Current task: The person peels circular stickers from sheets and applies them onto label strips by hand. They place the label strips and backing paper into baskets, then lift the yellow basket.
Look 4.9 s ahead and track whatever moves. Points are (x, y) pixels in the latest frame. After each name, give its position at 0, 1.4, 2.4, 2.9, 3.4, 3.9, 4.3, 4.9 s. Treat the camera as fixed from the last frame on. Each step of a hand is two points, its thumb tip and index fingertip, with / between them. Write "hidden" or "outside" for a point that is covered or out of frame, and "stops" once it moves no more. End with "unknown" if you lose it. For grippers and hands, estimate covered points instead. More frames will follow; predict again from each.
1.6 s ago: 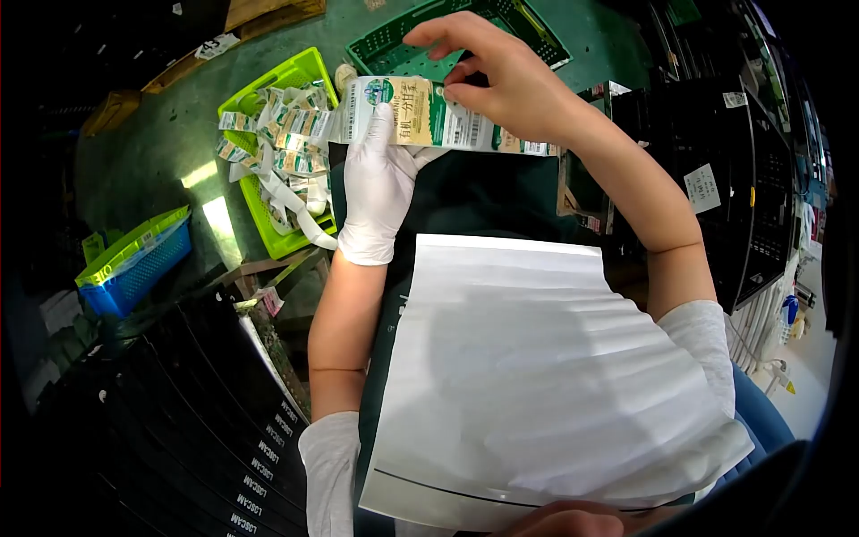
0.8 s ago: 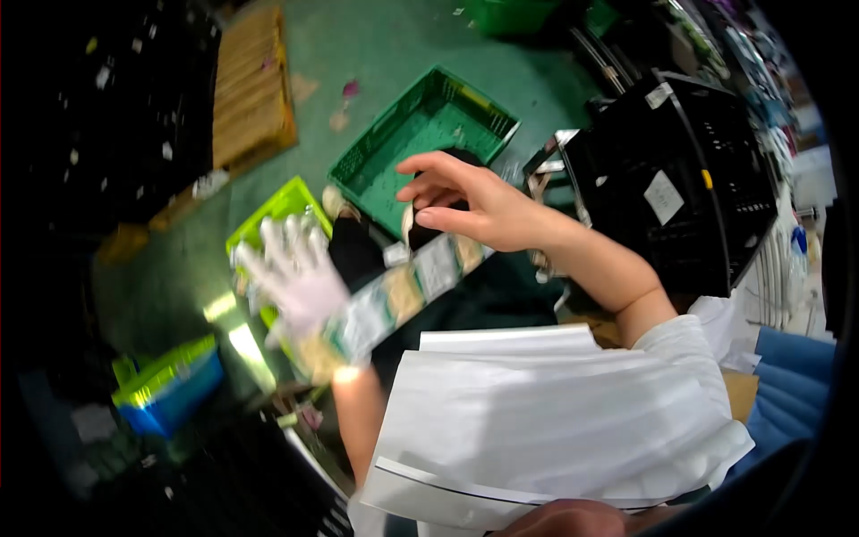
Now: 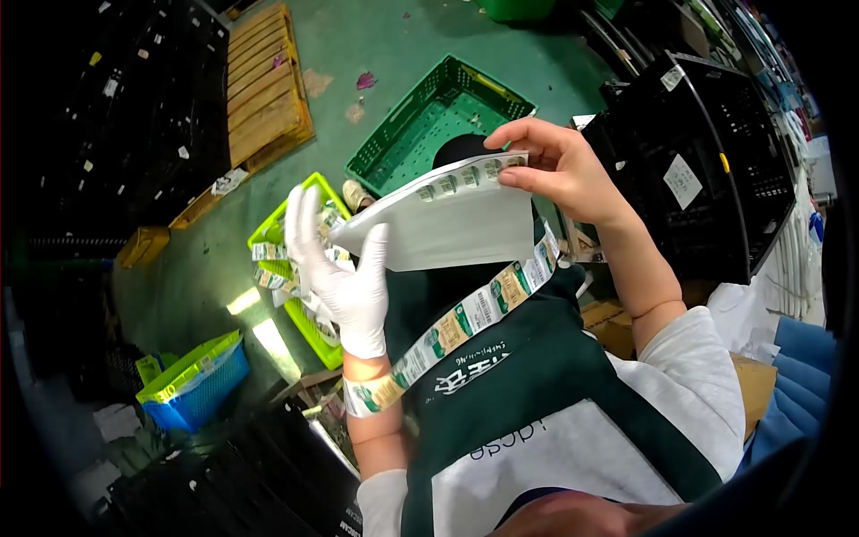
long printed label strip: (454, 329) (474, 300) (431, 340) (465, 313) (567, 227) (583, 239) (495, 266) (441, 213)
large white sticker sheet: (450, 217) (420, 260) (432, 291) (425, 273) (550, 376) (595, 360) stops
small round sticker: hidden hidden hidden (521, 122) (599, 157) (485, 253) (535, 210) (540, 170)
small round sticker: hidden hidden hidden (536, 156) (620, 182) (494, 253) (517, 224) (560, 165)
left hand: (381, 223)/(316, 192) (343, 253)/(347, 255) (413, 256)/(416, 256) (393, 260)/(388, 260) (510, 400)/(506, 354) (451, 170)/(458, 138) (530, 138)/(531, 128) (413, 174)/(423, 104)
right hand: (504, 179)/(490, 149) (495, 189)/(492, 181) (464, 239)/(477, 217) (542, 146)/(529, 86) (614, 161)/(603, 108) (517, 307)/(503, 279) (529, 259)/(512, 222) (539, 226)/(535, 182)

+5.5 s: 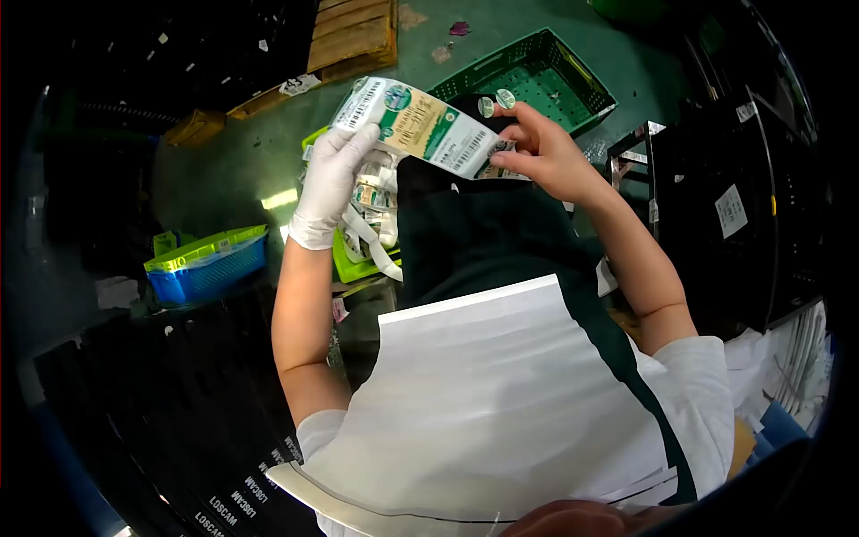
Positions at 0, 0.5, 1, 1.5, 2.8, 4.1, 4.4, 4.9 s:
long printed label strip: (429, 129) (418, 145) (418, 140) (437, 147) (464, 137) (463, 118) (461, 112) (546, 65)
small round sticker: (486, 106) (453, 136) (442, 133) hidden hidden hidden hidden hidden
small round sticker: (505, 98) (447, 119) (427, 106) (407, 94) hidden hidden hidden hidden
left hand: (371, 126)/(390, 118) (411, 141)/(417, 127) (426, 141)/(434, 129) (442, 150)/(440, 128) (443, 139)/(454, 126) (437, 121)/(456, 110) (427, 117)/(446, 102) (490, 36)/(505, 20)
right hand: (496, 155)/(492, 120) (453, 130)/(475, 133) (449, 153)/(485, 139) (409, 101)/(432, 98) (474, 106)/(469, 88) (489, 92)/(457, 82) (491, 91)/(473, 60) (579, 80)/(588, 76)

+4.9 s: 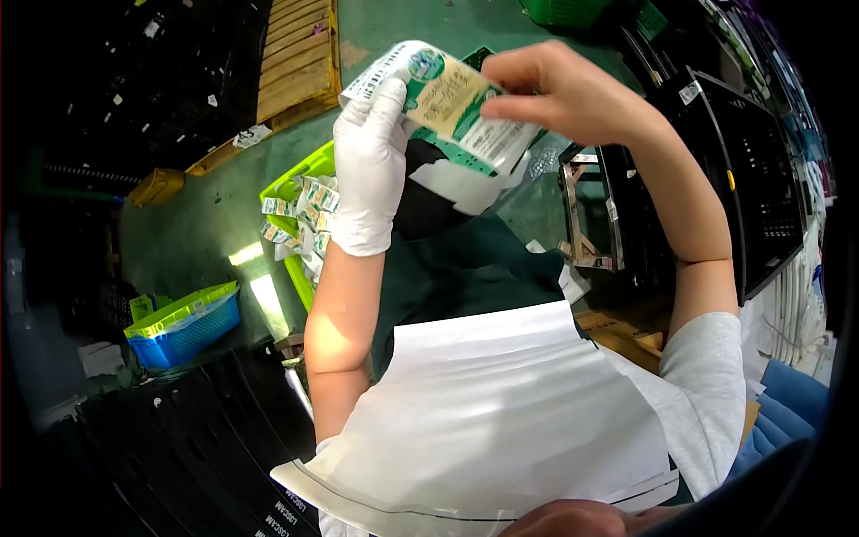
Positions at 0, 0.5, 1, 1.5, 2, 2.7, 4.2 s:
long printed label strip: (450, 101) (413, 138) (396, 143) (388, 150) (362, 171) (396, 207) (422, 141)
left hand: (389, 83)/(406, 61) (379, 123)/(401, 100) unknown
right hand: (484, 110)/(495, 102) (466, 134)/(468, 129) (430, 109)/(397, 76) (413, 92)/(411, 71) (442, 190)/(437, 158) (459, 246)/(467, 234) (471, 150)/(474, 165)

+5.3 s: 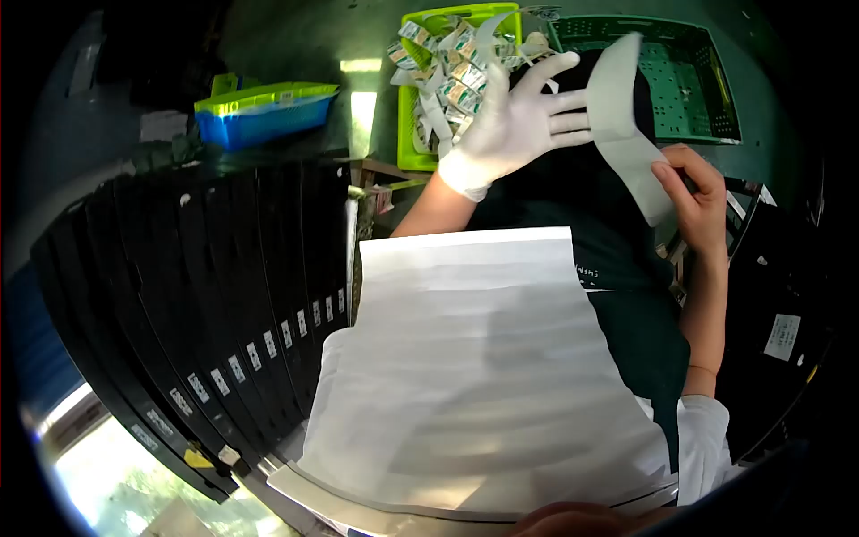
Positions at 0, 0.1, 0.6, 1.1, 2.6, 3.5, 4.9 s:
long printed label strip: (617, 128) (602, 151) (551, 109) (540, 98) (477, 15) outside (639, 159)
large white sticker sheet: (472, 376) (472, 376) (472, 376) (472, 376) (622, 244) (632, 270) (632, 270)
left hand: (480, 59)/(572, 60) (456, 61)/(566, 63) (488, 53)/(533, 103) (501, 70)/(541, 63) unknown
right hand: (653, 167)/(654, 164) (635, 174)/(638, 171) (645, 148)/(639, 114) (625, 526)/(536, 497) (651, 211)/(650, 206) (612, 242)/(611, 241) (668, 196)/(664, 181)

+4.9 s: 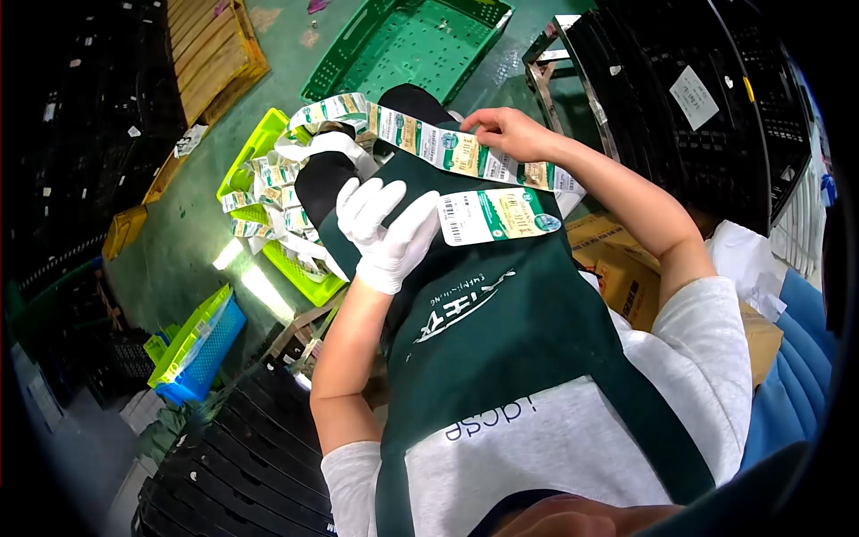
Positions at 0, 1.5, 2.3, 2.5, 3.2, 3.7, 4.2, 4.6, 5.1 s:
long printed label strip: (429, 141) (433, 126) (516, 135) (531, 146) (523, 143) (513, 140) (491, 124) (437, 13) hidden
single green and beige label: (499, 215) (486, 153) (659, 240) (736, 372) (700, 414) (708, 429) stops
left hand: (431, 203)/(436, 200) (482, 182)/(473, 151) (521, 204)/(519, 154) (531, 218)/(536, 169) (534, 229)/(540, 178) (532, 225)/(536, 175) (520, 211)/(525, 165) (400, 79)/(372, 23) (373, 113)/(381, 101)
right hand: (479, 138)/(466, 130) (490, 167)/(506, 168) (688, 263)/(688, 254) (742, 394)/(748, 384) (707, 422)/(733, 425) (727, 381)/(761, 368) (507, 107)/(514, 115) outside unknown

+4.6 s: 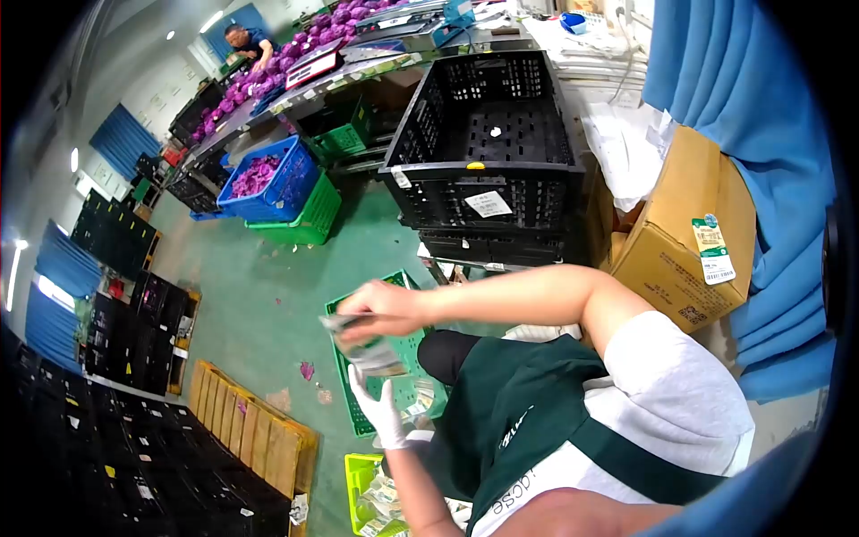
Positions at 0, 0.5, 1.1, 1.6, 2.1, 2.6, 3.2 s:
long printed label strip: (369, 352) (360, 221) (400, 256) (399, 284) (408, 340) (382, 362) (375, 365)
left hand: (389, 383)/(354, 371) (394, 406)/(393, 399) (352, 426)/(351, 422) (336, 426)/(339, 422) (340, 410)/(344, 410) (351, 382)/(361, 379) (342, 413)/(348, 414)
right hand: (348, 333)/(350, 327) (333, 40)/(338, 36) outside outside (472, 11)/outside (387, 324)/(394, 316) (392, 286)/(398, 277)

